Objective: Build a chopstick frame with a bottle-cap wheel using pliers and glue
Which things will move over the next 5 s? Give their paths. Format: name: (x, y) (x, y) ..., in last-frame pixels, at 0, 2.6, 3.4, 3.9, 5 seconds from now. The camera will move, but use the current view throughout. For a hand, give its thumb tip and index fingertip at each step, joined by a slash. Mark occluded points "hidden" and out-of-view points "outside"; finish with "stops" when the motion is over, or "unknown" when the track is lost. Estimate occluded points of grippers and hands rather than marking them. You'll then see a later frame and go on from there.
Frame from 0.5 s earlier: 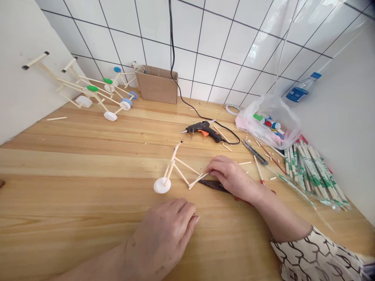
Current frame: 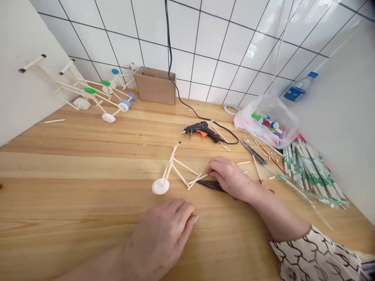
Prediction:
short wooden chopstick piece: (198, 180) (239, 176) stops
chopstick in red wrapper: (257, 169) (275, 171) (261, 168) stops
left hand: (192, 213)/(192, 225) (197, 216)/(197, 223) (187, 208)/(191, 211) (166, 154)/(168, 155) (167, 162)/(175, 155)
right hand: (213, 171)/(209, 178) (285, 140)/(284, 143) (223, 178)/(223, 178) (234, 196)/(231, 187) (234, 194)/(229, 183)

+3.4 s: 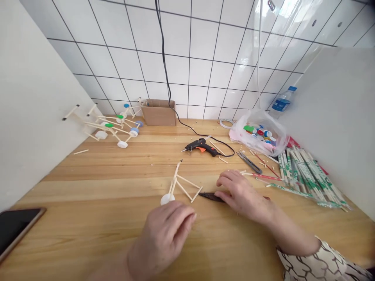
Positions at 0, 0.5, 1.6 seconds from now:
left hand: (189, 218)/(193, 220) (169, 174)/(171, 174) (171, 179)/(177, 172)
right hand: (221, 189)/(221, 189) (232, 206)/(228, 197) (232, 204)/(227, 193)

